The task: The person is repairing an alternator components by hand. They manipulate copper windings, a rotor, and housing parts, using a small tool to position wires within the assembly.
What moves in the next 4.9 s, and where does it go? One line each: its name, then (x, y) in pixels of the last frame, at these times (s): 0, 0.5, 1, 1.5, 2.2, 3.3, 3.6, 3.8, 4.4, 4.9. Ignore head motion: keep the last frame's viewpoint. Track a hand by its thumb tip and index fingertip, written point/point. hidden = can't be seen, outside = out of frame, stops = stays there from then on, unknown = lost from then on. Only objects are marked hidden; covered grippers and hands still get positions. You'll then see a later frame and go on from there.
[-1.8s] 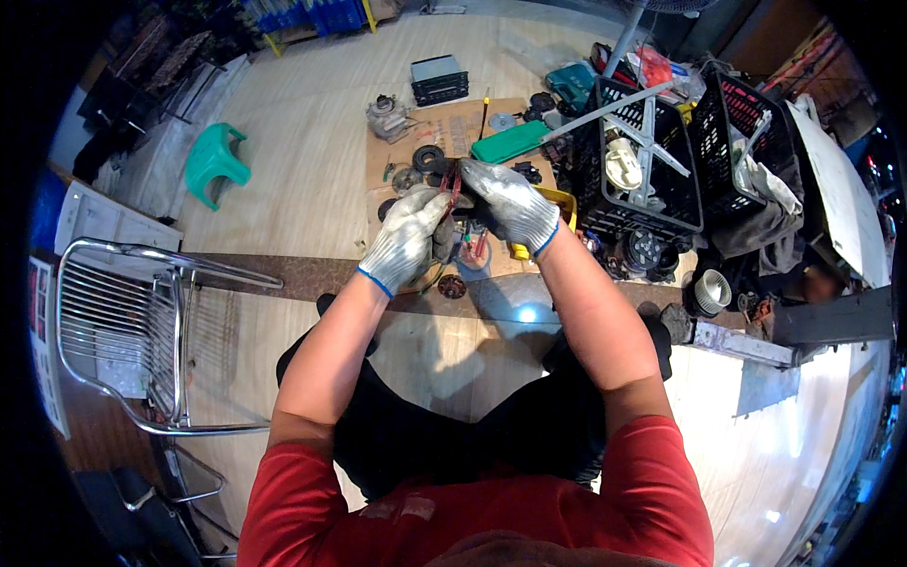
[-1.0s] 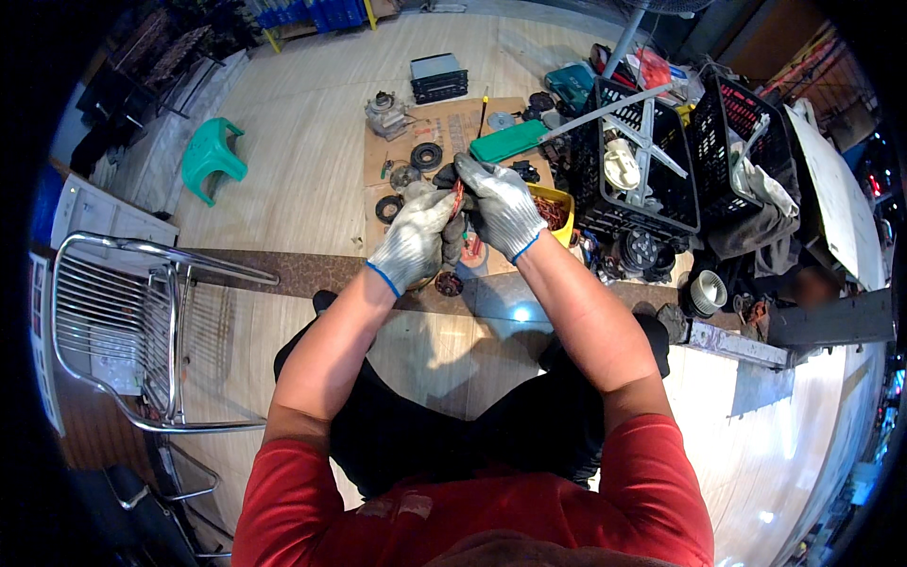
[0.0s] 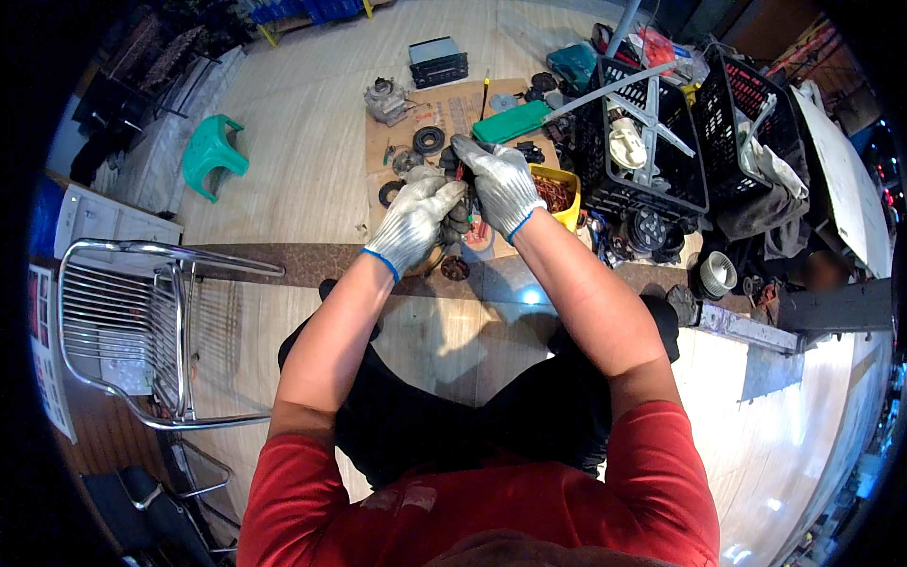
copper wire bundle: (459, 172) (457, 162) (464, 178) (460, 169) (455, 169) (460, 167) (462, 177) (461, 172) (453, 151) (455, 154)
left hand: (461, 185)/(468, 198) (455, 185)/(464, 202) (457, 193)/(470, 203) (456, 186)/(451, 188) (450, 187)/(449, 189) (448, 185)/(462, 199) (434, 167)/(463, 178) (448, 181)/(450, 184) (451, 186)/(450, 193) (447, 194)/(448, 194)
right hand: (457, 142)/(451, 147) (463, 134)/(452, 143) (463, 155)/(447, 157) (462, 135)/(461, 151) (458, 136)/(464, 149) (457, 135)/(450, 140) (466, 132)/(466, 153) (461, 136)/(463, 158) (466, 130)/(458, 157) (442, 160)/(452, 169)

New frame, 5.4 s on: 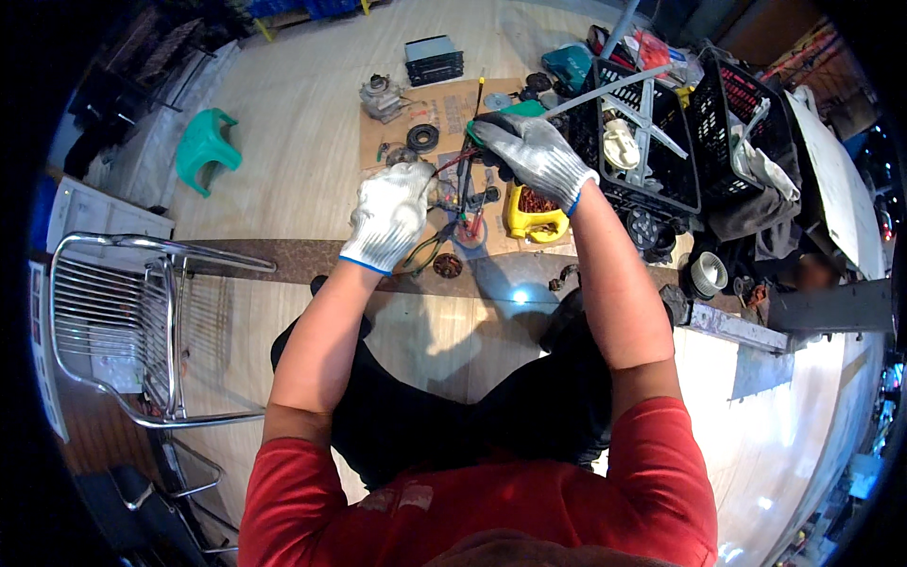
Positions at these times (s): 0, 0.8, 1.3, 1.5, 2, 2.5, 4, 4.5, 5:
copper wire bundle: (455, 162) (452, 198) (455, 120) (423, 145) (409, 172) (410, 175) (411, 167) (409, 164) (413, 153)
left hand: (431, 184)/(428, 177) (429, 198)/(426, 183) (441, 176)/(447, 172) (403, 144)/(424, 136) (391, 142)/(410, 147) (391, 138)/(413, 144) (400, 133)/(414, 132) (389, 131)/(404, 133) (400, 134)/(419, 131)
right hand: (478, 139)/(482, 131) (477, 212)/(494, 200) (471, 150)/(460, 163) (443, 169)/(431, 178) (415, 192)/(409, 208) (410, 196)/(412, 202) (418, 211)/(416, 176) (418, 184)/(418, 189) (417, 182)/(417, 177)

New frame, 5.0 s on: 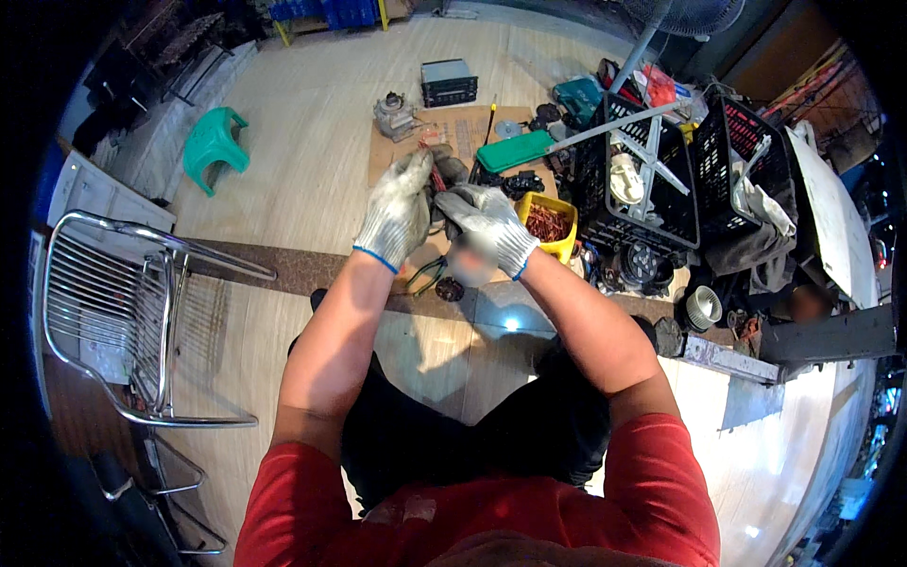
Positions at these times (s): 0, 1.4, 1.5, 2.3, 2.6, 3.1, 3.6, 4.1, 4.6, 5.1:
copper wire bundle: (435, 174) (481, 204) (480, 203) (466, 201) (484, 205) (433, 186) (462, 203) hidden hidden (465, 214)
left hand: (425, 155)/(442, 154) (477, 215)/(473, 214) (476, 215)/(473, 212) (465, 205)/(455, 209) (474, 220)/(471, 211) (429, 177)/(427, 183) (459, 207)/(450, 222) (448, 210)/(449, 221) (445, 208)/(441, 201) (455, 225)/(459, 228)
right hand: (437, 204)/(436, 199) (487, 173)/(486, 176) (488, 171)/(486, 175) (475, 189)/(485, 183) (485, 178)/(486, 182) (480, 224)/(468, 210) (472, 221)/(462, 195) (465, 208)/(471, 199) (470, 210)/(481, 207) (493, 199)/(486, 200)

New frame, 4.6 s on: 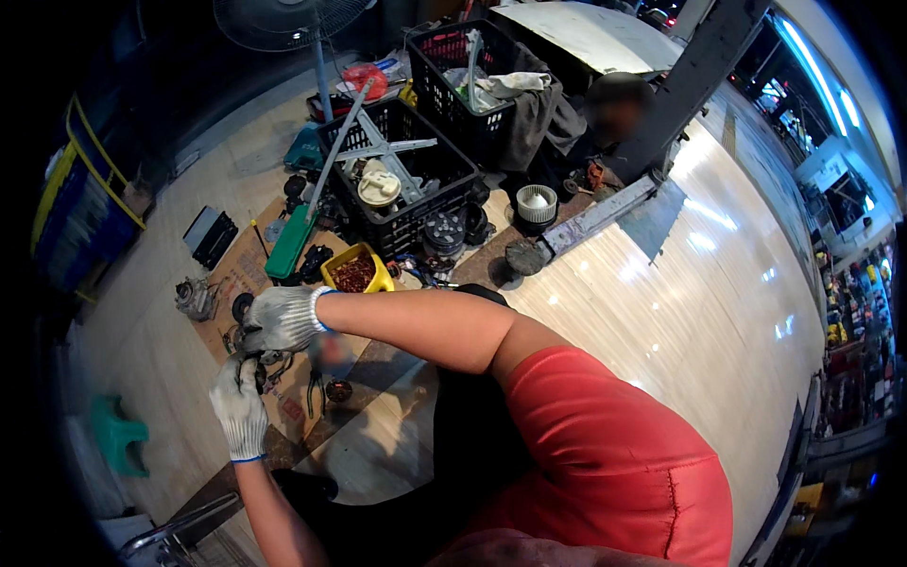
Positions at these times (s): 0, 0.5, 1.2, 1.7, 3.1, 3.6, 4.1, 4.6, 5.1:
copper wire bundle: hidden (256, 356) (260, 340) (232, 327) (248, 338) (248, 336) (244, 336) stops
left hand: (246, 363)/(243, 357) (260, 369)/(268, 365) (255, 355)/(270, 355) (233, 343)/(235, 344) (249, 354)/(262, 355) (250, 350)/(243, 352) (251, 349)/(252, 350) (242, 353)/(237, 352) (247, 356)/(247, 358)
right hand: (258, 349)/(267, 335) (255, 332)/(254, 335) (256, 330)/(258, 330) (252, 334)/(254, 329) (249, 348)/(250, 333) (274, 354)/(250, 327) (259, 344)/(249, 324) (288, 339)/(270, 325) (280, 343)/(271, 334)

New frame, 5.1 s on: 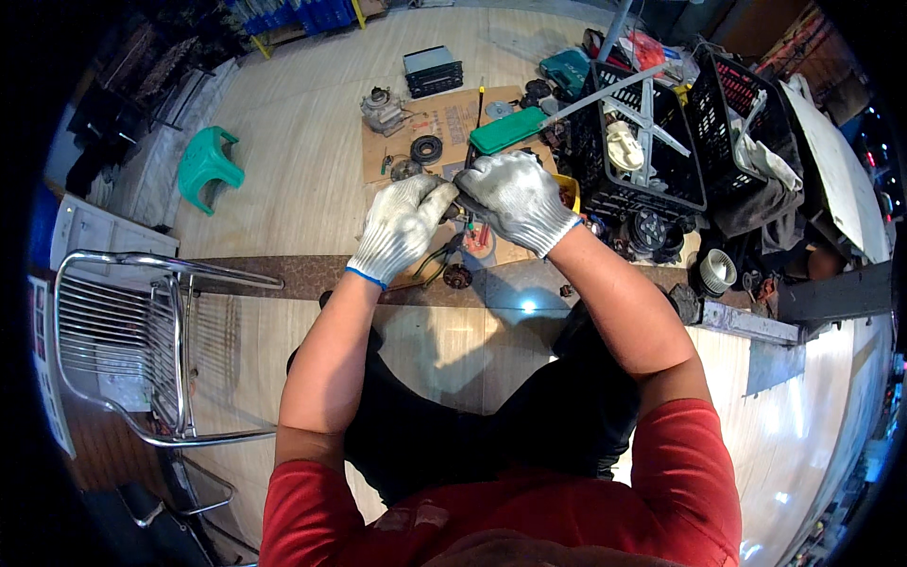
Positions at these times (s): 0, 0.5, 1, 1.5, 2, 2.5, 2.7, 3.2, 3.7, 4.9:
copper wire bundle: (451, 174) (447, 168) (451, 173) (456, 185) (454, 170) (453, 149) (453, 148) (476, 192) (462, 192) (445, 192)
left hand: (452, 191)/(442, 191) (429, 166)/(424, 164) (429, 159)/(422, 161) (451, 192)/(447, 177) (439, 177)/(430, 174) (424, 164)/(417, 162) (418, 162)/(417, 169) (438, 195)/(437, 211) (442, 196)/(426, 200) (422, 200)/(405, 205)
right hand: (483, 204)/(480, 191) (464, 182)/(473, 175) (462, 185)/(477, 179) (486, 188)/(486, 184) (481, 178)/(490, 173) (475, 191)/(480, 178) (469, 185)/(468, 176) (478, 183)/(464, 172) (480, 184)/(483, 172) (470, 188)/(474, 176)

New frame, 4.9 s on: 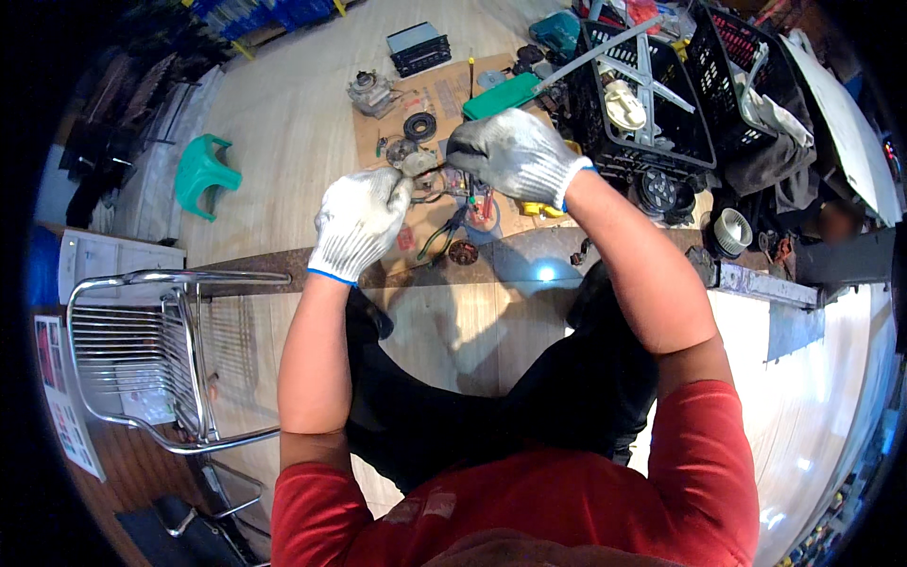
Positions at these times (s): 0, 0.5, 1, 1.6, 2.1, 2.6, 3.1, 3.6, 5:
copper wire bundle: (429, 170) (411, 134) (434, 164) (425, 161) (424, 142) (420, 161) (427, 145) (442, 166) (436, 191)
left hand: (406, 182)/(391, 188) (385, 152)/(376, 164) (382, 168)/(392, 189) (405, 171)/(392, 179) (387, 154)/(394, 172) (416, 167)/(401, 155) (407, 165)/(398, 155) (411, 179)/(408, 176) (406, 198)/(399, 194)
right hand: (455, 163)/(459, 149) (440, 183)/(438, 174) (439, 195)/(436, 186) (454, 165)/(464, 156) (439, 172)/(438, 159) (454, 157)/(444, 151) (445, 167)/(444, 172) (450, 168)/(447, 156) (443, 175)/(441, 164)

